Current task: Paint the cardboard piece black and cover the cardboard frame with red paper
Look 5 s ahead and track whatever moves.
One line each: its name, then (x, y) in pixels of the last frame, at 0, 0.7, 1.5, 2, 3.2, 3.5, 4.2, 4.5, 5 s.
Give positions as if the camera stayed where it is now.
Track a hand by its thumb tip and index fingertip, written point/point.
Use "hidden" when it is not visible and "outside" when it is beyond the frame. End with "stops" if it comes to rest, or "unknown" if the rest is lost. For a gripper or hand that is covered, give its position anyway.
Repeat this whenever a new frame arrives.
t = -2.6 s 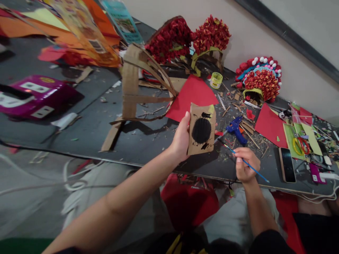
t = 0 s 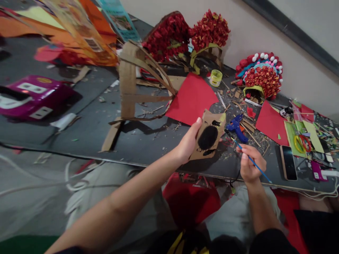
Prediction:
cardboard piece with black paint: (208, 135) (212, 141) (212, 140) (208, 136) (206, 131) stops
blue paintbrush: (250, 158) (247, 156) (251, 156) (250, 154) (229, 166) (227, 166) (229, 165) (229, 166) (237, 164)
left hand: (201, 117)/(221, 125) (211, 123)/(226, 135) (209, 121)/(225, 134) (201, 118)/(220, 130) (197, 117)/(217, 122) (195, 116)/(216, 119) stops
right hand: (242, 156)/(239, 152) (240, 155)/(238, 151) (245, 154)/(243, 151) (245, 153)/(243, 151) (222, 165)/(218, 166) (221, 167)/(216, 168) (223, 165)/(218, 166) (223, 166)/(218, 167) (229, 162)/(225, 164)

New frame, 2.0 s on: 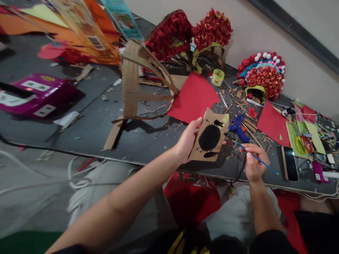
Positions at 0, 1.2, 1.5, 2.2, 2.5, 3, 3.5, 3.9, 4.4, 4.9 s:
cardboard piece with black paint: (210, 135) (208, 131) (206, 130) (207, 131) (207, 131) (207, 130) (209, 133) (214, 140) (216, 145) (217, 147)
blue paintbrush: (252, 155) (230, 167) (229, 166) (230, 165) (230, 166) (238, 165) (244, 158) (247, 154) (251, 159) (252, 159)
left hand: (203, 118)/(222, 129) (198, 117)/(219, 122) (197, 116)/(218, 119) (197, 117)/(217, 120) (197, 117)/(217, 119) (197, 115)/(218, 120) (200, 119)/(220, 125) (209, 125)/(228, 138) (214, 131)/(230, 137) (216, 133)/(231, 140)
right hand: (247, 153)/(244, 151) (224, 166)/(219, 166) (223, 167)/(218, 168) (224, 165)/(219, 166) (225, 166)/(220, 167) (230, 163)/(227, 164) (237, 157)/(235, 155) (241, 154)/(241, 151) (244, 158)/(242, 156) (244, 158)/(244, 156)

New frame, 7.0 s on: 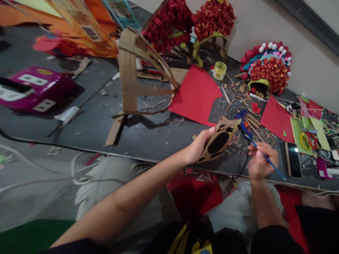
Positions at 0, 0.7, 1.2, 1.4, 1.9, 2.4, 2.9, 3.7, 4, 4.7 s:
blue paintbrush: (263, 154) (256, 153) (258, 154) (259, 154) (261, 155) (260, 152) (253, 158) (247, 158) (245, 158) (244, 160)
left hand: (216, 125)/(234, 134) (213, 126)/(232, 137) (212, 126)/(232, 136) (211, 125)/(232, 136) (209, 122)/(231, 132) (212, 123)/(232, 132) stops
right hand: (256, 152)/(256, 149) (250, 152)/(250, 150) (252, 152)/(251, 150) (253, 152)/(252, 151) (257, 153)/(256, 152) (252, 151)/(251, 149) (249, 154)/(245, 152) (244, 155)/(240, 153) (243, 156)/(238, 154) (240, 157)/(236, 154)

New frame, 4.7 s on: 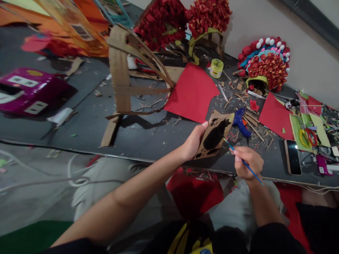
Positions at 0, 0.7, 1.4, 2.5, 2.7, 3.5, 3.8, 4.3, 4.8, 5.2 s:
blue paintbrush: (242, 159) (239, 159) (239, 158) (245, 156) (245, 155) (246, 154) (246, 158) (246, 149) (241, 158) (242, 156)
left hand: (209, 121)/(228, 131) (211, 121)/(229, 130) (210, 121)/(229, 129) (210, 121)/(227, 129) (210, 121)/(227, 129) (209, 121)/(228, 130) (207, 120)/(226, 129) (205, 118)/(225, 126) (205, 117)/(224, 125) (205, 117)/(224, 123)

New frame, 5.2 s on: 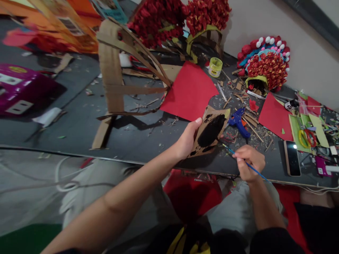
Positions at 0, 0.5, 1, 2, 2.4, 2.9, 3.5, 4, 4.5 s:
blue paintbrush: (242, 159) (245, 154) (242, 155) (244, 153) (242, 154) (236, 163) (247, 152) (238, 154) (234, 163)
right hand: (239, 155)/(234, 157) (240, 153)/(236, 153) (238, 154)/(234, 154) (238, 153)/(236, 152) (237, 154)/(234, 154) (232, 158)/(228, 160) (240, 152)/(239, 151) (233, 155)/(232, 154) (230, 159)/(227, 161)

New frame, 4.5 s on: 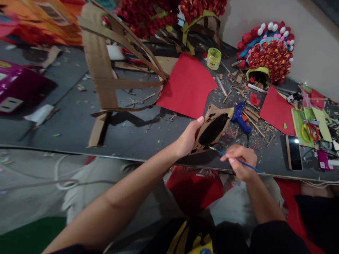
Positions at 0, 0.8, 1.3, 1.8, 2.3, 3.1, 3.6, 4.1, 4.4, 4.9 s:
cardboard piece with black paint: (212, 129) (211, 128) (211, 128) (210, 127) (207, 125) (209, 126) stops
blue paintbrush: (235, 159) (236, 160) (244, 154) (243, 148) (238, 153) (239, 157) (246, 151) (242, 151) (246, 147) (242, 152)
left hand: (205, 115)/(224, 123) (203, 115)/(224, 122) (201, 113)/(223, 120) (198, 112)/(222, 119) (193, 107)/(215, 107) (199, 113)/(220, 115) (200, 111)/(221, 114) (199, 112)/(220, 113) (202, 114)/(222, 119) (201, 113)/(220, 118)
right hand: (230, 155)/(228, 157) (233, 156)/(228, 159) (240, 153)/(236, 156) (238, 150)/(236, 148) (232, 152)/(229, 153) (233, 153)/(230, 156) (239, 150)/(236, 153) (238, 152)/(234, 152) (241, 149)/(239, 146) (237, 150)/(232, 151)

